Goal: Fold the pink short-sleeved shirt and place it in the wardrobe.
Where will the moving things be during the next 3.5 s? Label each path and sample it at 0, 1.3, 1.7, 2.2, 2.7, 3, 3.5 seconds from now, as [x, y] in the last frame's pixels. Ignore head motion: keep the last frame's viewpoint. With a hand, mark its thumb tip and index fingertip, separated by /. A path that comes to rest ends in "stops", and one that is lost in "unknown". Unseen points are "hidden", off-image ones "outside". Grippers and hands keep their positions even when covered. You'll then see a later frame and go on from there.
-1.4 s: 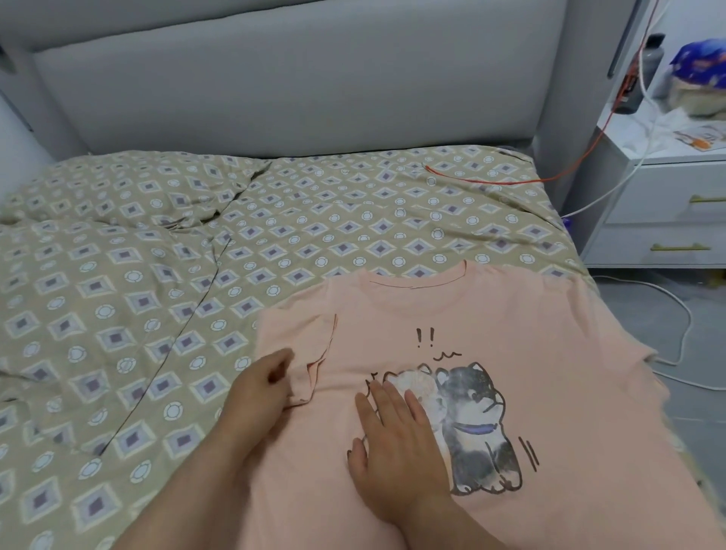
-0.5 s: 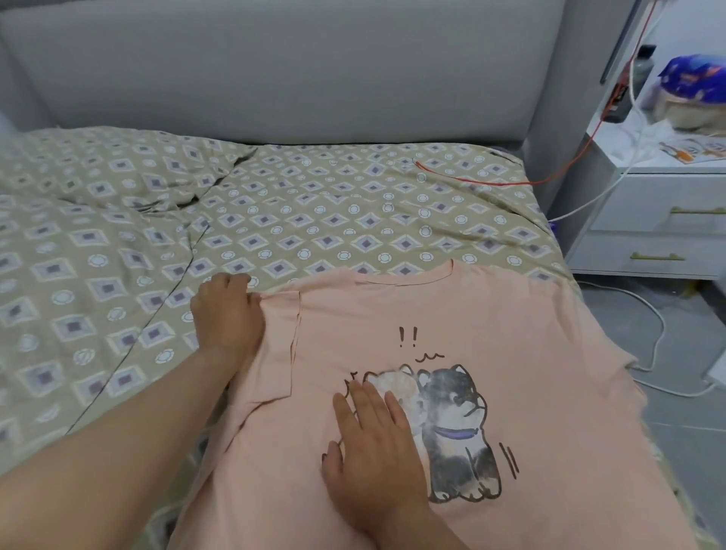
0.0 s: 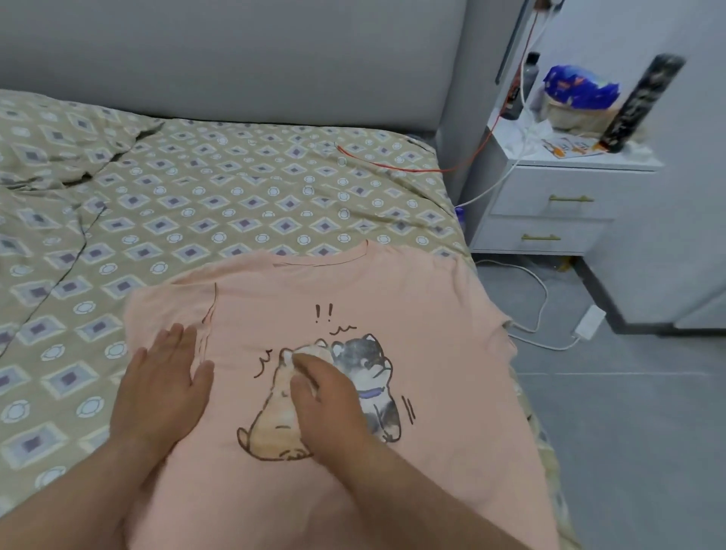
pink short-sleeved shirt: [335, 408] [319, 389] [322, 386] [334, 383] [324, 386] [318, 386] [325, 416]
left hand: [204, 360]/[187, 332] [374, 346]/[356, 309] [373, 344]/[356, 307] [372, 345]/[357, 308] [373, 345]/[357, 307] [373, 345]/[356, 308] [367, 386]/[343, 346]
right hand: [293, 377]/[287, 354] [518, 380]/[518, 379] [490, 339]/[484, 345] [497, 298]/[495, 247] [434, 320]/[424, 315] [424, 336]/[427, 303] [436, 444]/[445, 394]

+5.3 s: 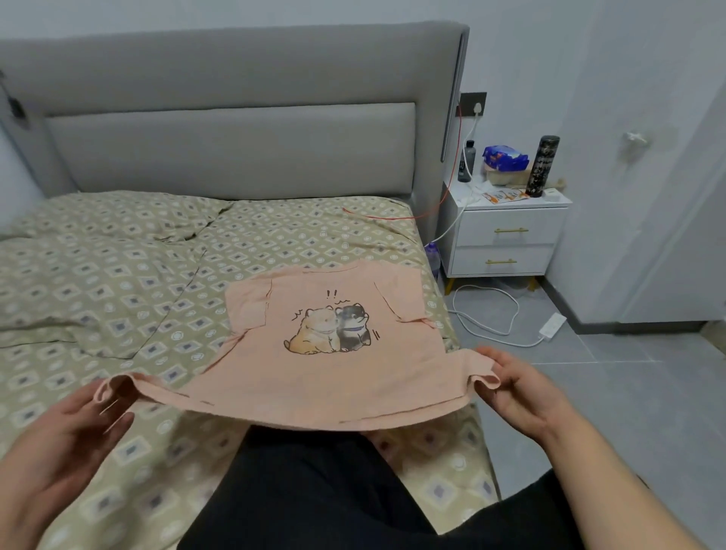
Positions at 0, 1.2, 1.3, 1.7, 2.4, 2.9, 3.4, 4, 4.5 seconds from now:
pink short-sleeved shirt: [323, 352] [315, 334] [315, 340] [326, 357] [334, 318] [339, 334] [331, 309] [293, 290] [305, 315]
left hand: [131, 411]/[130, 382] [77, 302]/[104, 327] [63, 304]/[94, 328] [118, 321]/[135, 340] [216, 275]/[229, 280] [253, 366]/[234, 372] [208, 342]/[213, 342] [108, 216]/[110, 209] [198, 281]/[201, 276]
right hand: [484, 385]/[468, 355] [499, 294]/[500, 308] [496, 309]/[505, 319] [497, 306]/[504, 316] [436, 261]/[434, 250] [439, 341]/[443, 341] [456, 318]/[452, 320] [447, 191]/[441, 180] [405, 277]/[409, 275]

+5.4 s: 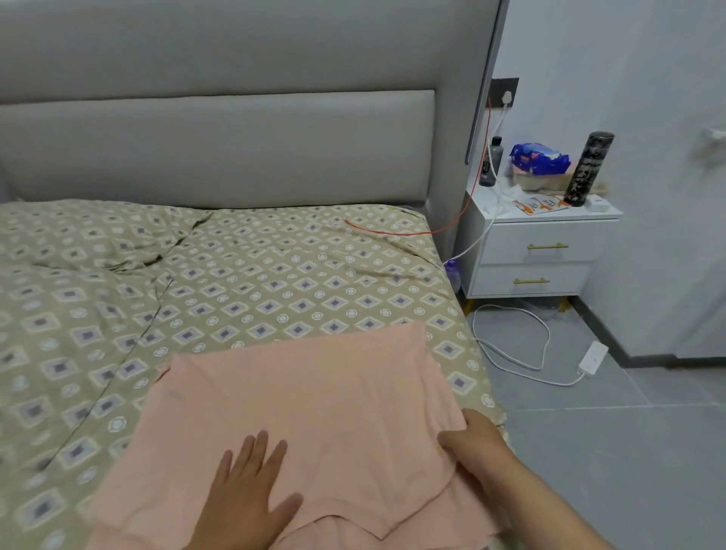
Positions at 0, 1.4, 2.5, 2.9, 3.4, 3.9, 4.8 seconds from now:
pink short-sleeved shirt: [312, 442] [251, 423] [195, 477] [203, 474] [200, 474] [210, 472] outside
left hand: [297, 493]/[280, 439] [232, 388]/[251, 366] [102, 535]/[84, 540] [130, 500]/[121, 495] [106, 484]/[87, 506] [128, 506]/[104, 530] outside
right hand: [445, 441]/[441, 426] [205, 486]/[212, 420] [240, 502]/[255, 484] [278, 506]/[270, 504] [290, 482]/[293, 494] [294, 497]/[299, 496] outside

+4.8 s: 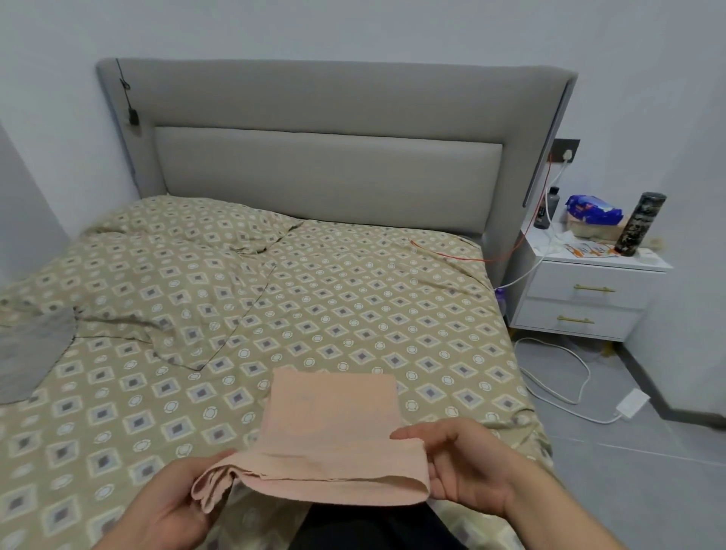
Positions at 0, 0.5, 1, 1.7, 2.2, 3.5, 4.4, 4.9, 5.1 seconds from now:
pink short-sleeved shirt: [329, 442] [333, 425] [332, 424] [363, 398] [494, 371] outside outside outside outside
left hand: [250, 471]/[256, 464] [278, 403]/[276, 420] [270, 384]/[267, 405] [304, 388]/[309, 384] [423, 337]/[433, 339] outside outside outside outside
right hand: [415, 458]/[385, 442] [394, 402]/[395, 429] [398, 384]/[395, 400] [426, 397]/[421, 381] [591, 386]/[573, 374] outside outside outside unknown

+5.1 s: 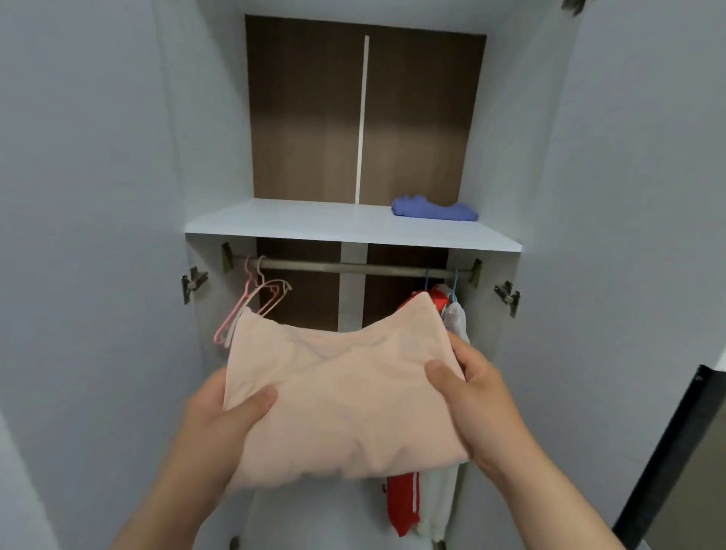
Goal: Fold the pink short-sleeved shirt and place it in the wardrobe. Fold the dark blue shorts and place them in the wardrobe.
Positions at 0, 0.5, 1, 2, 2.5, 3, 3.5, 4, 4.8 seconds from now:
pink short-sleeved shirt: [346, 403] [405, 256] [415, 227] [435, 221] [440, 216] [440, 218] [440, 218] [440, 218] hidden
left hand: [270, 391]/[265, 369] [361, 234]/[353, 215] [384, 205]/[385, 204] [427, 222]/[413, 221] [426, 218]/[421, 208] [420, 229]/[414, 220] [432, 310]/[434, 302] [532, 456]/[544, 427] unknown
right hand: [430, 364]/[422, 327] [475, 242]/[467, 213] [474, 213]/[462, 191] [459, 221]/[469, 227] [464, 222]/[470, 218] [477, 238]/[477, 225] [503, 329]/[510, 310] outside unknown

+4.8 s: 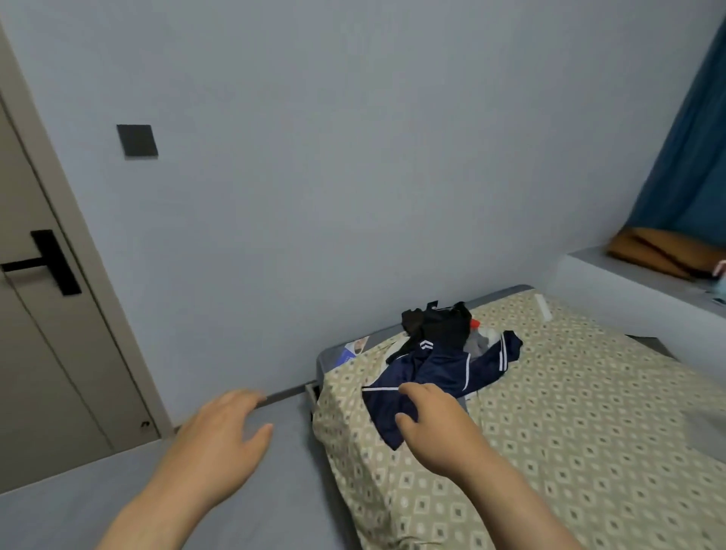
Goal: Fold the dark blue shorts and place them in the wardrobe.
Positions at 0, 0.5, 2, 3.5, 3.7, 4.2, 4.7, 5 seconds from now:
dark blue shorts with white stripes: [431, 376] [431, 376] [426, 408] [441, 367] [448, 359] [457, 316] [528, 259] [583, 223]
left hand: [271, 413]/[268, 384] [372, 344]/[372, 333] [397, 377]/[395, 376] [430, 323]/[438, 324] [435, 314]/[438, 308] [425, 245]/[448, 245] [486, 156]/[479, 165] [527, 95]/[523, 100]
right hand: [398, 410]/[396, 387] [456, 353]/[457, 339] [436, 385]/[437, 384] [453, 324]/[438, 325] [460, 304]/[441, 303] [471, 255]/[479, 263] [544, 175]/[537, 179] [597, 103]/[598, 119]

